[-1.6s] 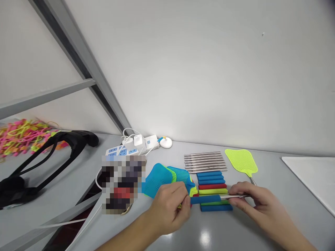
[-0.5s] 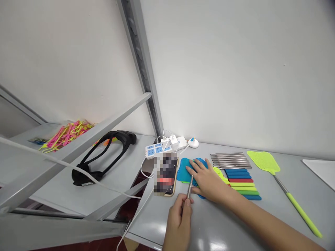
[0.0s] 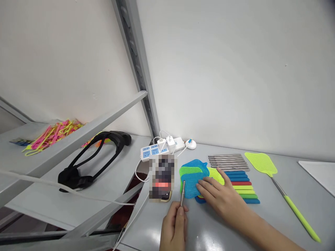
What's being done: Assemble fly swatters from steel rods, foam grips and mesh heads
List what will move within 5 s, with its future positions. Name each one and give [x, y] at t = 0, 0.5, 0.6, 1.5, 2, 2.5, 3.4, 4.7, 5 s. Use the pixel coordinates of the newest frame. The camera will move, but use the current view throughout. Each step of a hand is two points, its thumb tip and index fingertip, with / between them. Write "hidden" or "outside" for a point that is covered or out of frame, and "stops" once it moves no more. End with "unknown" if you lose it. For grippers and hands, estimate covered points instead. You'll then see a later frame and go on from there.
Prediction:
blue foam grip: hidden hidden hidden hidden hidden hidden [237, 225] [173, 218] [186, 225]
telescopic steel rod: [183, 194] [227, 205] [255, 211] [261, 215] [265, 219] [269, 216] [301, 229] [302, 224] [319, 227]
blue mesh swatter head: [192, 185] [302, 196] [300, 199] [313, 214] [313, 216] [318, 204] outside hidden hidden
left hand: [182, 206]/[188, 213] [223, 215]/[225, 222] [244, 222]/[244, 218] [247, 219]/[249, 211] [250, 224]/[252, 219] [255, 223]/[257, 225] [252, 233]/[244, 232] [201, 200]/[199, 232] [218, 203]/[220, 235]
right hand: [206, 193]/[196, 187] [299, 201]/[291, 208] [303, 207]/[298, 226] [314, 222]/[313, 250] [298, 219]/[302, 240] [299, 211]/[307, 227] outside outside [299, 206]/[313, 238]

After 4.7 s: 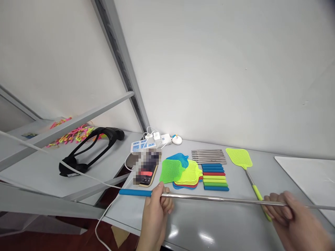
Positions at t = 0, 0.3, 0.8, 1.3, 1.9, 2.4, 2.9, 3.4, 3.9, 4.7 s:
blue foam grip: [139, 193] [149, 199] [134, 191] [130, 184] [174, 197] [143, 187] [142, 188] [185, 200] [222, 193] [268, 191]
telescopic steel rod: [241, 202] [252, 203] [251, 201] [263, 200] [277, 208] [221, 183] [232, 191] [221, 201] [261, 208] [264, 174]
blue mesh swatter head: hidden hidden hidden outside outside [320, 173] outside [264, 203] outside [259, 155]
left hand: [165, 182]/[160, 205] [179, 184]/[177, 208] [156, 181]/[153, 205] [155, 173]/[152, 196] [177, 180]/[180, 199] [150, 175]/[150, 193] [148, 175]/[147, 193] [184, 181]/[191, 200] [223, 193]/[230, 220] [203, 194]/[196, 208]
right hand: [277, 192]/[284, 217] [246, 189]/[252, 214] [286, 192]/[299, 220] [302, 190]/[318, 223] [274, 193]/[282, 220] [312, 184]/[299, 189] [334, 189]/[305, 167] [243, 189]/[223, 174] [244, 196]/[232, 197] [269, 189]/[264, 181]

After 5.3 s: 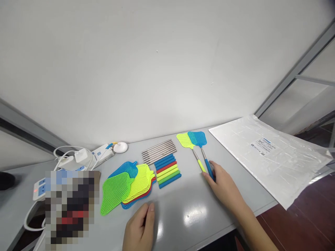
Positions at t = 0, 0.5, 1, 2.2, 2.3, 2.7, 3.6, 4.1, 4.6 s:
blue foam grip: [209, 170] [208, 167] [208, 167] [210, 165] [208, 164] [207, 168] [204, 182] stops
blue foam grip: [170, 181] [170, 181] [170, 181] [170, 181] [170, 181] [170, 181] [175, 194] [152, 214] [162, 224]
telescopic steel rod: hidden hidden hidden hidden hidden hidden [153, 150] [172, 146] [156, 195]
yellow-green fly swatter: [196, 155] [196, 155] [198, 155] [201, 154] [201, 155] [192, 163] stops
left hand: [153, 207]/[151, 226] [153, 207]/[151, 224] [153, 207]/[151, 225] [153, 207]/[149, 227] [154, 207]/[151, 226] [163, 204]/[164, 190] [164, 209]/[167, 205] [153, 214]/[153, 212] [161, 213]/[160, 213]
right hand: [206, 171]/[210, 161] [204, 171]/[207, 161] [207, 172]/[210, 162] [206, 170]/[213, 159] [204, 171]/[209, 159] [167, 155]/[166, 153] [153, 147]/[154, 149] [170, 147]/[170, 145] [154, 201]/[151, 203]

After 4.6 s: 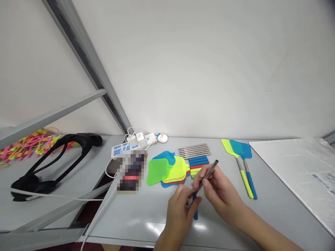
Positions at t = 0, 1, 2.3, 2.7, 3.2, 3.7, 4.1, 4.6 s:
blue foam grip: [195, 208] [199, 185] hidden [183, 185] [154, 182] [159, 183] [161, 186] [195, 199]
telescopic steel rod: [207, 176] [207, 180] [211, 177] [188, 170] [158, 166] [163, 168] [168, 170] [206, 187]
blue mesh swatter head: [165, 157] [165, 157] [165, 157] [165, 157] [161, 159] [182, 150] [235, 161] [239, 166]
left hand: [196, 198]/[196, 197] [204, 185]/[206, 183] [204, 190]/[210, 190] [182, 189]/[185, 191] [155, 184]/[156, 174] [159, 184]/[161, 174] [163, 187]/[166, 178] [198, 202]/[200, 200]
right hand: [205, 180]/[202, 181] [209, 160]/[207, 174] [201, 165]/[203, 179] [185, 146]/[180, 150] [164, 157]/[168, 155] [185, 142]/[191, 147] [240, 171]/[237, 173] [233, 179]/[233, 193]

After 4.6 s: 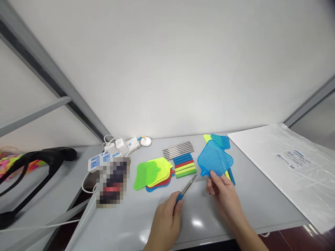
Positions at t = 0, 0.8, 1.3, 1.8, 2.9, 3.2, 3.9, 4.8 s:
blue foam grip: [178, 199] [180, 202] [186, 193] [169, 194] [149, 205] [121, 208] [122, 214] [99, 206]
telescopic steel rod: [189, 185] [193, 190] [195, 184] [195, 183] [181, 192] [181, 186] [189, 187] [198, 179]
blue mesh swatter head: [215, 160] [219, 166] [221, 164] [227, 174] [218, 179] [240, 167] [256, 162] [276, 154]
left hand: [181, 202]/[184, 198] [185, 201]/[189, 205] [186, 197]/[188, 197] [171, 191]/[167, 183] [170, 187]/[176, 203] [145, 189]/[148, 204] [154, 187]/[160, 205] [148, 182]/[144, 203]
right hand: [211, 172]/[212, 185] [210, 176]/[214, 187] [200, 178]/[207, 193] [206, 174]/[210, 193] [192, 181]/[196, 200] [215, 168]/[222, 185] [202, 175]/[206, 196] [239, 160]/[245, 178]

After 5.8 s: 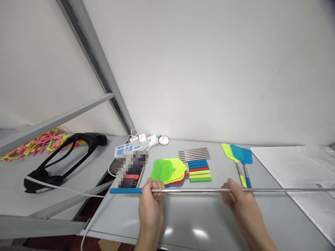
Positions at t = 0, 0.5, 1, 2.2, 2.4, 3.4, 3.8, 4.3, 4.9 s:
blue foam grip: [126, 191] [135, 192] [146, 197] [161, 197] [158, 192] [134, 191] [135, 192] [170, 187] [206, 194]
telescopic steel rod: [233, 190] [235, 185] [246, 193] [243, 192] [244, 197] [201, 177] [197, 179] [196, 184] [221, 182]
blue mesh swatter head: [331, 177] outside outside [330, 183] [332, 200] [283, 159] [274, 161] [235, 181] [244, 166]
left hand: [155, 179]/[155, 198] [155, 180]/[158, 198] [156, 184]/[162, 201] [168, 183]/[177, 203] [169, 180]/[178, 200] [134, 182]/[129, 188] [127, 184]/[125, 188] [162, 174]/[168, 184] [199, 194]/[202, 193]
right hand: [226, 181]/[235, 203] [237, 179]/[240, 191] [221, 190]/[223, 199] [198, 197]/[199, 194] [190, 199]/[193, 197] [268, 171]/[246, 160] [270, 161]/[255, 157] [220, 175]/[212, 167] [236, 165]/[228, 162]

